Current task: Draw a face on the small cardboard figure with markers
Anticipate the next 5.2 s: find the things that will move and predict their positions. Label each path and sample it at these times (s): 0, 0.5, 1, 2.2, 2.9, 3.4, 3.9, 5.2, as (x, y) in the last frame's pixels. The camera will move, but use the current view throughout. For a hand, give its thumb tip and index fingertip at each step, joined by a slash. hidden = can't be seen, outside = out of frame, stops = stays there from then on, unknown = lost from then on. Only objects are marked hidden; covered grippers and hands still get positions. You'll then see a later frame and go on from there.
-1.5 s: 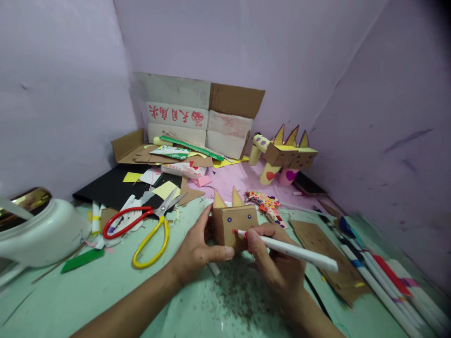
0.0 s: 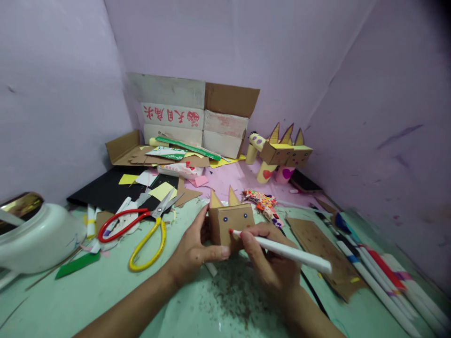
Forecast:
white marker with red tip: (281, 250) (326, 238) (304, 242) (323, 240) (306, 244) (319, 247) (290, 248) (293, 247)
left hand: (232, 252)/(222, 205) (230, 250)/(217, 203) (230, 248)/(215, 203) (229, 247)/(212, 204) (230, 246)/(215, 202) (229, 247)/(214, 202) (231, 249)/(218, 204) (231, 249)/(219, 203)
right hand: (245, 234)/(242, 237) (279, 219)/(276, 229) (268, 227)/(266, 235) (282, 220)/(279, 230) (265, 225)/(263, 232) (274, 225)/(270, 232) (253, 234)/(251, 241) (258, 232)/(256, 241)

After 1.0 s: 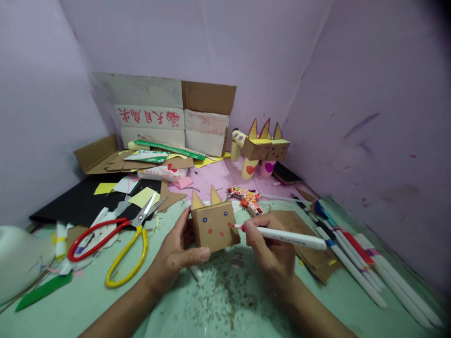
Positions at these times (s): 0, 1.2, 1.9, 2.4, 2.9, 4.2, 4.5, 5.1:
white marker with red tip: (280, 236) (296, 231) (281, 237) (292, 238) (267, 243) (270, 241) (270, 241) (271, 247)
right hand: (247, 224)/(246, 232) (259, 216)/(257, 226) (243, 222)/(242, 230) (251, 222)/(249, 229) (233, 233)/(231, 240) (237, 231)/(236, 240) (237, 231)/(236, 239) (235, 235)/(231, 241)

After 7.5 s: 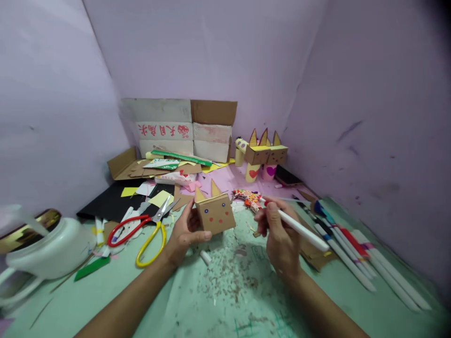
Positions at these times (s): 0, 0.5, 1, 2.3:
white marker with red tip: (295, 225) (221, 274) (226, 278) (269, 252)
small white marker cap: (205, 256) (205, 256) (210, 248) (214, 242)
left hand: (211, 235)/(198, 198) (208, 232)/(191, 192) (208, 232)/(187, 191) (221, 240)/(217, 240)
right hand: (268, 204)/(261, 202) (209, 265)/(204, 254) (218, 254)/(216, 252) (245, 245)/(245, 245)

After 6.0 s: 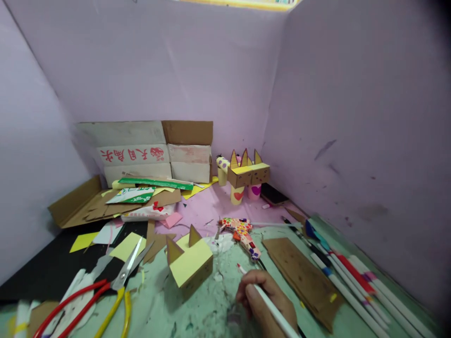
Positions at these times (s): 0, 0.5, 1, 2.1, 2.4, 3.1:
white marker with red tip: (271, 306) (270, 301) (289, 284) (291, 296) (277, 313) (256, 300)
small white marker cap: hidden hidden (220, 330) (221, 332) (221, 327) (217, 319)
right hand: (247, 281)/(241, 288) (248, 276)/(242, 283) (253, 268)/(235, 258) (261, 287)/(262, 312) (243, 310)/(249, 326) (228, 310)/(234, 320)

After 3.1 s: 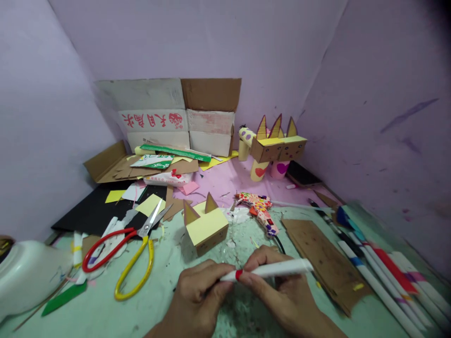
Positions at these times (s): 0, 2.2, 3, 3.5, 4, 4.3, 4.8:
crumpled white tissue: (115, 228) hidden hidden (101, 197) (208, 269) (225, 303) (228, 289)
left hand: (230, 281)/(241, 281) (106, 239)/(118, 239) (124, 222)/(117, 224) (72, 195)/(76, 195) (125, 218)/(135, 222) (147, 222)/(149, 227) (195, 256)/(181, 202)

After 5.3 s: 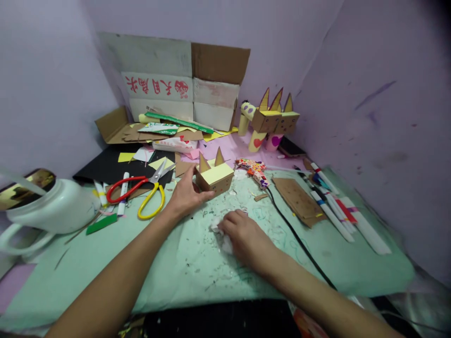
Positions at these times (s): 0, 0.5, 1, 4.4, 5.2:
small cardboard animal head with pointed ears: (215, 178) (214, 179) (205, 174) (213, 178) (213, 178)
crumpled white tissue: (225, 240) (230, 283) (232, 224) hidden (163, 247)
white marker with blue tip: hidden hidden hidden (272, 249) (271, 153)
small white marker cap: hidden hidden hidden (253, 236) (215, 243)
left hand: (213, 192)/(200, 165) (212, 193)/(201, 167) (205, 183)/(192, 160) (236, 227)/(231, 239) (204, 200)/(189, 163)
right hand: (231, 226)/(221, 226) (245, 281)/(221, 270) (240, 219)/(227, 212) (276, 246)/(287, 263) (271, 160)/(265, 145)

